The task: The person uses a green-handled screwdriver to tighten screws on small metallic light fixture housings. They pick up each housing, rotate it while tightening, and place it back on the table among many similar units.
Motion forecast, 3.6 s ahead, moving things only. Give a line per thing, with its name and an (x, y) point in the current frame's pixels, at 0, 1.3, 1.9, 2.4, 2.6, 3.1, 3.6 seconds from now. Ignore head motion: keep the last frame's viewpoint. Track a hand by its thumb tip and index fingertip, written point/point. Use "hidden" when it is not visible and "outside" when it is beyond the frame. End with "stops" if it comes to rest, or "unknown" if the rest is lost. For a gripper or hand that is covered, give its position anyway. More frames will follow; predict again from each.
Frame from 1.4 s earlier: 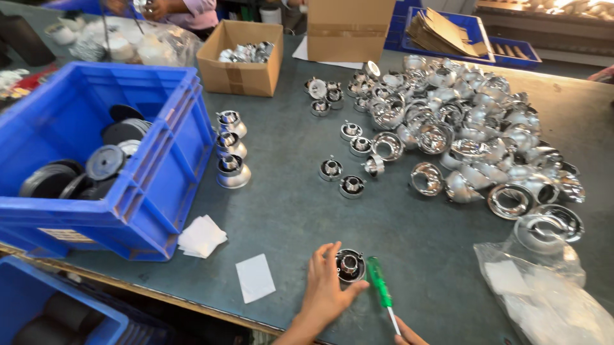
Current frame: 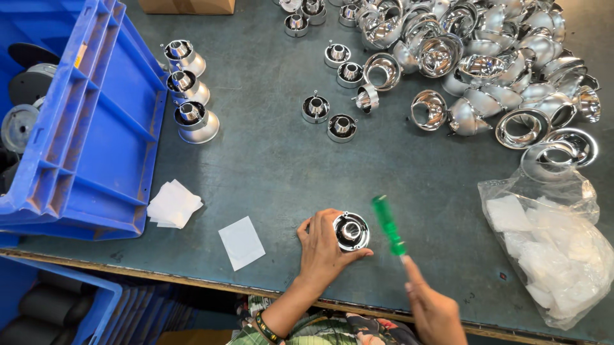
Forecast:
green-handled screwdriver: (395, 241) (391, 234) (409, 228) (407, 223) (408, 216) (401, 217) (397, 224)
silver light fixture housing: (350, 232) (352, 232) (349, 235) (342, 222) (282, 176) (198, 108) (190, 80)
left hand: (371, 253)/(338, 214) (362, 248)/(345, 205) (361, 254)/(344, 211) (353, 246)/(334, 200) (289, 177)/(268, 151) (221, 112)/(186, 100) (258, 96)/(222, 64)
right hand: (408, 288)/(408, 259) (406, 273)/(402, 253) (417, 278)/(419, 250) (413, 267)/(415, 242) (407, 250)/(411, 223) (395, 248)/(404, 220) (386, 248)/(398, 222)

